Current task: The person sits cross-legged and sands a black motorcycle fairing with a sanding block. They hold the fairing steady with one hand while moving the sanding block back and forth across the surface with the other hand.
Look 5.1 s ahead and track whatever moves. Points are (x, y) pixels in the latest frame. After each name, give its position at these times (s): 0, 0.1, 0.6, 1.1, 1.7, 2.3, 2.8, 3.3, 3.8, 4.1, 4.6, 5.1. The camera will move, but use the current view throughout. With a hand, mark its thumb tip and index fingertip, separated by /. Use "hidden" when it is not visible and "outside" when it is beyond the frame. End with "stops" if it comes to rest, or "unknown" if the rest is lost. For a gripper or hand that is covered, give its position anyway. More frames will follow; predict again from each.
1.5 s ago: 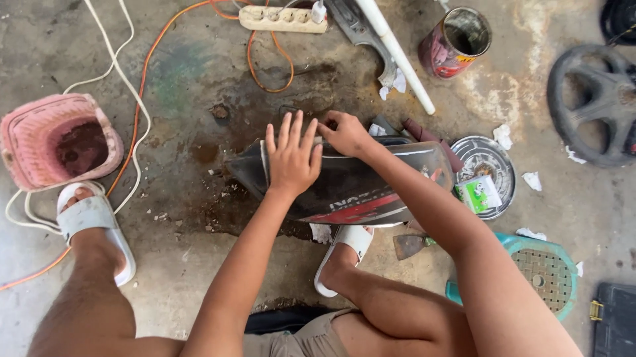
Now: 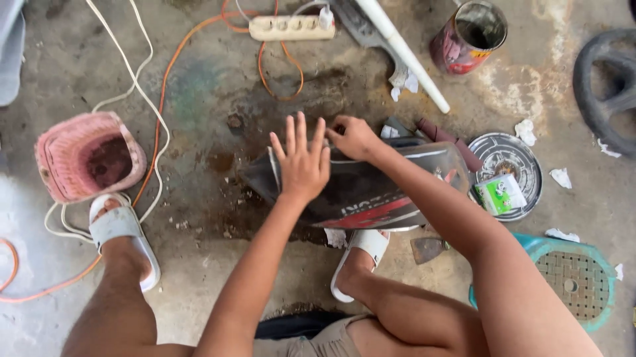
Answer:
folded sandpaper sanding block: (299, 167) (302, 162) (235, 167) (307, 164) (262, 165) (250, 154) (310, 154) (250, 157) (267, 155) (268, 157) (273, 156) (282, 163)
left hand: (325, 139)/(320, 114) (326, 139)/(322, 114) (253, 140)/(238, 121) (335, 143)/(329, 118) (283, 139)/(270, 118) (271, 128)/(259, 111) (337, 136)/(330, 107) (271, 133)/(259, 111) (289, 131)/(282, 104) (290, 132)/(277, 107) (295, 131)/(283, 105) (309, 144)/(304, 115)

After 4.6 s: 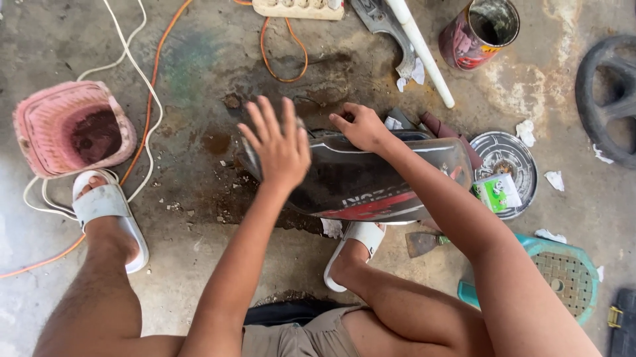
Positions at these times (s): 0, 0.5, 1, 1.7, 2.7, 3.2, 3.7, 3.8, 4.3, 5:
folded sandpaper sanding block: (274, 151) (283, 159) (262, 147) (277, 154) (255, 141) (256, 140) (264, 142) (283, 152) (295, 156) (293, 155)
left hand: (299, 126)/(287, 97) (312, 141)/(309, 110) (288, 122)/(277, 95) (305, 135)/(293, 108) (282, 115)/(271, 96) (283, 118)/(266, 98) (290, 118)/(277, 100) (311, 130)/(301, 109) (325, 138)/(316, 114) (324, 136)/(313, 112)

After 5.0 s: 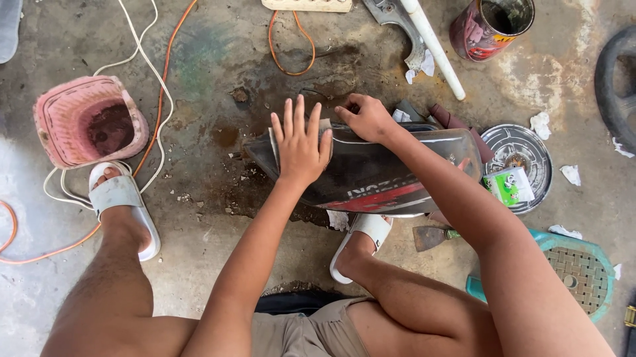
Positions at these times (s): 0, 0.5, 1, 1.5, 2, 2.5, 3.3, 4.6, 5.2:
folded sandpaper sanding block: (299, 148) (289, 147) (293, 147) (287, 143) (289, 146) (277, 136) (286, 130) (270, 146) (253, 150)
left hand: (329, 129)/(319, 104) (317, 126)/(306, 105) (321, 125)/(310, 105) (313, 118)/(302, 94) (316, 126)/(313, 100) (304, 107)/(301, 86) (318, 117)/(312, 106) (299, 124)/(296, 122) (277, 121)/(274, 122)

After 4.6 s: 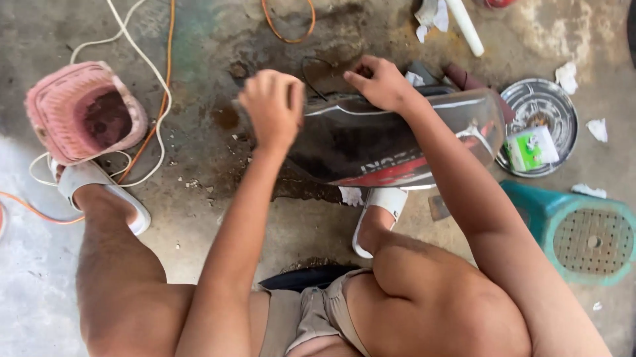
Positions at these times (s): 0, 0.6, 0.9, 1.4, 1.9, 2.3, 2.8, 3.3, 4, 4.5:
folded sandpaper sanding block: (267, 111) (248, 116) (236, 120) (241, 124) (259, 125) (252, 120) (254, 122) (256, 120) (261, 115) (251, 112)
left hand: (298, 85)/(294, 83) (274, 82)/(271, 84) (259, 88)/(251, 85) (261, 89)/(262, 91) (289, 100)/(282, 99) (278, 88)/(276, 86) (279, 92)/(272, 88) (287, 91)/(282, 93) (292, 90)/(287, 88) (274, 89)/(255, 61)

